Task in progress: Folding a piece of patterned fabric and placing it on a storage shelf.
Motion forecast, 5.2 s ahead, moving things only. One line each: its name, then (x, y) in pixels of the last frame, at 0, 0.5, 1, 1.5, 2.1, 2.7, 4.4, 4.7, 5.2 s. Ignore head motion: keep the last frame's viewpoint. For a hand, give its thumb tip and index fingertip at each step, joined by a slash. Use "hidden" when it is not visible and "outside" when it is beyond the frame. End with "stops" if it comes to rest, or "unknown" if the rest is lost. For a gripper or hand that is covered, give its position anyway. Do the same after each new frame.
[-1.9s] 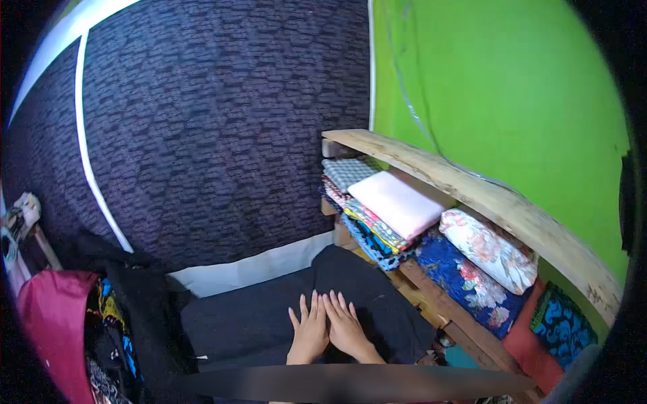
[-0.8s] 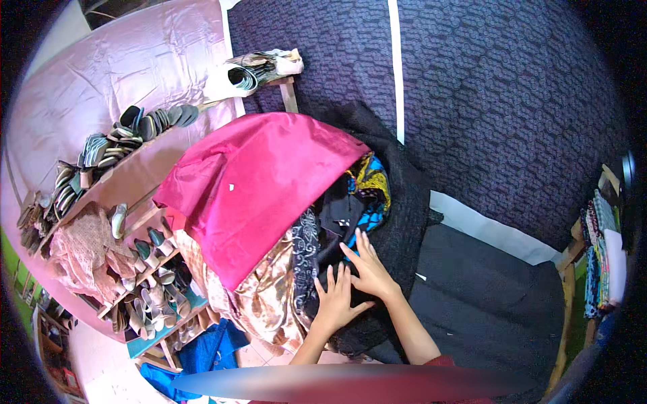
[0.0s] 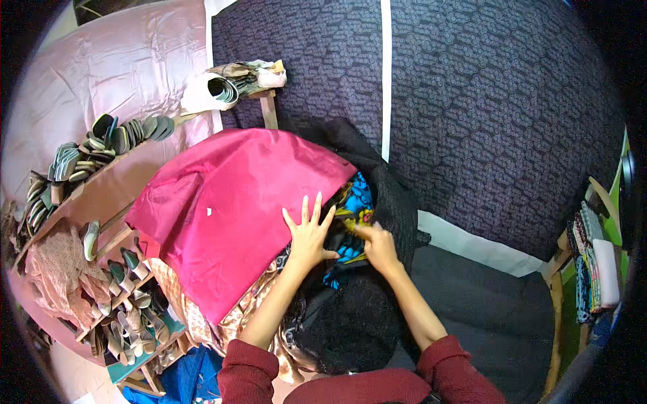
blue floral fabric with yellow and black border: (353, 217) (356, 220) (331, 260) (279, 305) (262, 353) (286, 395) outside outside outside
left hand: (334, 255)/(335, 206) (337, 250)/(344, 232) (315, 275)/(316, 271) (237, 348)/(237, 346) (226, 358)/(211, 342) (261, 390)/(254, 377) (298, 366)/(299, 358) outside outside
right hand: (369, 237)/(357, 226) (344, 283)/(330, 269) (359, 299)/(373, 261) (354, 307)/(366, 259) (305, 346)/(287, 326) (312, 365)/(307, 353) unknown

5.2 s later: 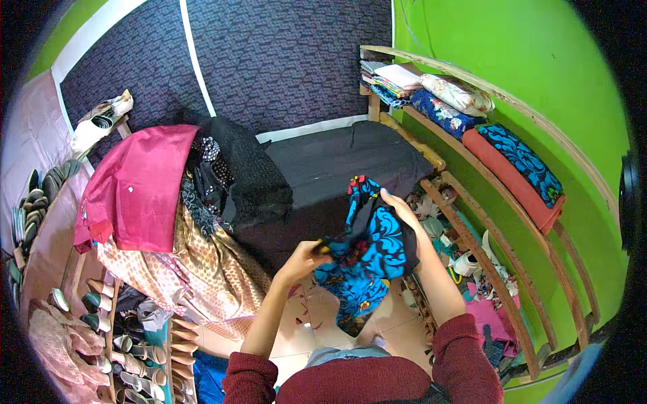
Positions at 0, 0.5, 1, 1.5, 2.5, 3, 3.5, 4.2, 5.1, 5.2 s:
blue floral fabric with yellow and black border: (366, 252) (342, 252) (327, 251) (317, 254) (332, 256) (340, 254) (345, 255) (345, 257) (326, 253) (334, 249)
left hand: (327, 258)/(329, 245) (276, 207)/(278, 211) (259, 199)/(258, 207) (226, 200)/(234, 198) (265, 256)/(257, 246) (281, 241)/(269, 238) (285, 266)/(279, 263) (244, 242)/(236, 236) (196, 278)/(196, 270) (190, 272)/(191, 263)
right hand: (382, 188)/(368, 202) (411, 206)/(413, 214) (412, 211)/(414, 210) (388, 251)/(388, 239) (405, 175)/(396, 164) (421, 161)/(411, 149) (444, 121)/(437, 104) (484, 140)/(481, 132) (479, 128)/(477, 116) (480, 130)/(477, 119)

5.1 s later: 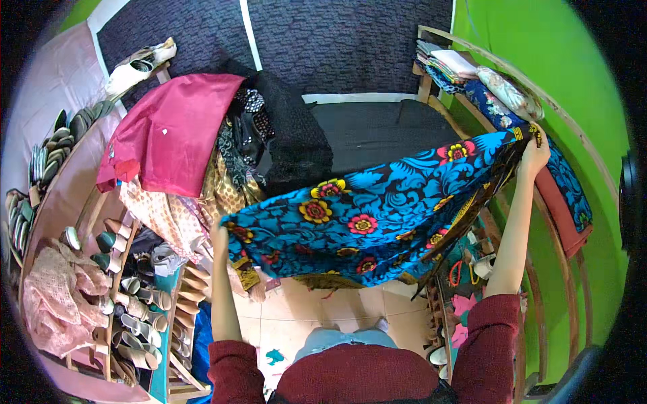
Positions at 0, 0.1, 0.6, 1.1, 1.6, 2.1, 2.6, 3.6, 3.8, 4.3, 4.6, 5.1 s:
blue floral fabric with yellow and black border: (369, 220) (379, 218) (351, 230) (332, 248) (354, 228) (350, 233) (349, 245) (344, 275) (343, 275) (340, 285) (341, 302) (353, 291)
left hand: (228, 223)/(230, 214) (224, 215)/(227, 206) (213, 219)/(204, 211) (208, 230)/(210, 219) (190, 217)/(190, 210) (195, 225)/(195, 218) (191, 228)/(192, 219) (274, 220)/(277, 223) (269, 226)/(269, 224) (156, 295)/(154, 293) (180, 273)/(181, 266) (340, 217)/(342, 213)
right hand: (536, 137)/(536, 125) (536, 140)/(536, 128) (506, 160)/(506, 152) (493, 168)/(493, 160) (521, 173)/(521, 165) (517, 177)/(521, 169) (528, 184)/(532, 181) (414, 199)/(415, 197) (416, 203)/(416, 200) (518, 252)/(520, 243) (505, 232)/(507, 222) (348, 226)/(347, 202)

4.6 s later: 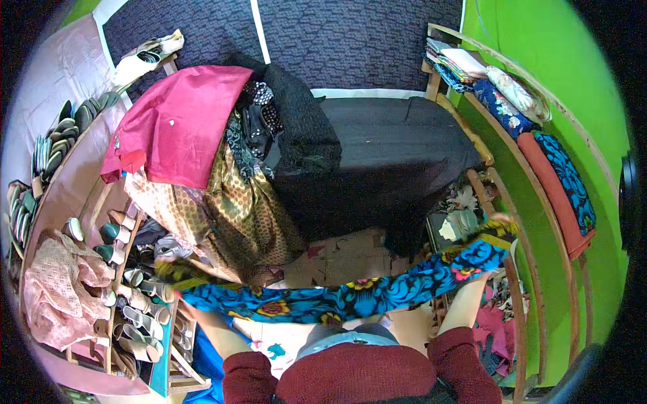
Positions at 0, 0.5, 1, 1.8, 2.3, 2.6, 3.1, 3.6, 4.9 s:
blue floral fabric with yellow and black border: (344, 300) (357, 290) (363, 304) (359, 261) (325, 240) (329, 250) (320, 247) (326, 244) (371, 240)
left hand: (179, 271)/(181, 264) (343, 213)/(345, 210) (359, 274)/(376, 242) (346, 209)/(341, 201) (247, 175)/(237, 174) (254, 178)/(244, 176) (219, 172)/(216, 172) (221, 160)/(218, 161) (257, 180)/(254, 179)
right hand: (508, 228)/(510, 219) (352, 224)/(351, 199) (359, 272)/(358, 181) (372, 255)/(370, 236) (392, 255)/(383, 238) (393, 270)/(385, 253) (408, 266)/(408, 255) (440, 264)/(427, 262) (478, 213)/(483, 211)

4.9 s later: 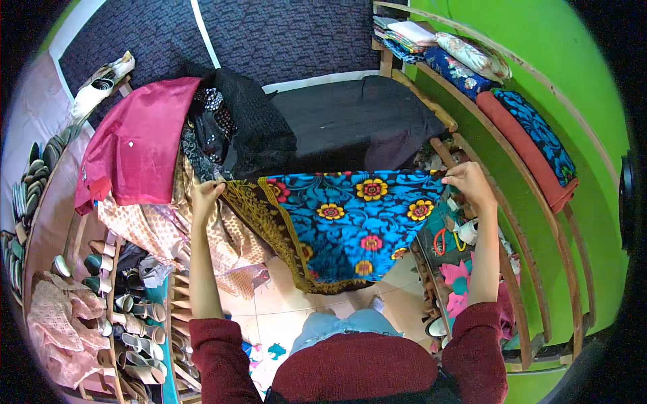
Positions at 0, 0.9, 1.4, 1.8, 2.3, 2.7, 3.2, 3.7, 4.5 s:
blue floral fabric with yellow and black border: (339, 224) (346, 193) (332, 207) (344, 209) (331, 209) (321, 282) (333, 231) (334, 214) (324, 235)
left hand: (221, 184)/(219, 184) (188, 161)/(191, 159) (211, 170)/(213, 171) (230, 175)/(225, 182) (213, 211)/(218, 202) (229, 255)/(240, 248) (256, 240)/(278, 240) (224, 228)/(229, 202) (232, 219)/(225, 206)
right hand: (446, 182)/(451, 178) (472, 152)/(473, 148) (442, 156)/(439, 155) (458, 164)/(454, 169) (446, 174)/(426, 184) (385, 257)/(380, 259) (423, 205)/(417, 197) (462, 174)/(454, 159) (418, 187)/(440, 166)

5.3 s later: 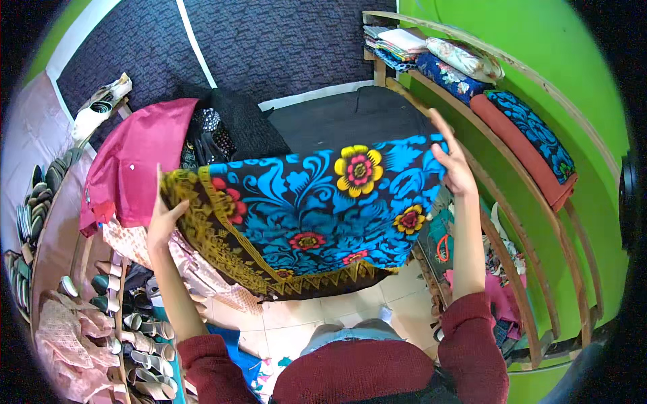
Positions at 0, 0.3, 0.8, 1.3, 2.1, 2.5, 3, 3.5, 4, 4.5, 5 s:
blue floral fabric with yellow and black border: (308, 214) (315, 210) (311, 212) (358, 192) (335, 134) (334, 137) (342, 113) (344, 113) (342, 112) (345, 125) (339, 122)
left hand: (187, 201)/(159, 167) (184, 197)/(170, 168) (199, 188)/(197, 182) (262, 167)/(257, 167) (263, 97)/(260, 102) (271, 106)/(261, 102) (381, 128)/(380, 121) (378, 129)/(383, 127) (374, 124)/(380, 118) (371, 173)/(381, 144) (352, 153)/(346, 139)
right hand: (431, 146)/(434, 114) (420, 159)/(428, 117) (409, 163)/(410, 151) (462, 137)/(466, 132) (376, 88)/(373, 74) (369, 90)/(370, 82) (391, 110)/(387, 109) (405, 127)/(398, 122) (395, 123)/(395, 120) (432, 148)/(428, 143) (420, 142)/(422, 133)

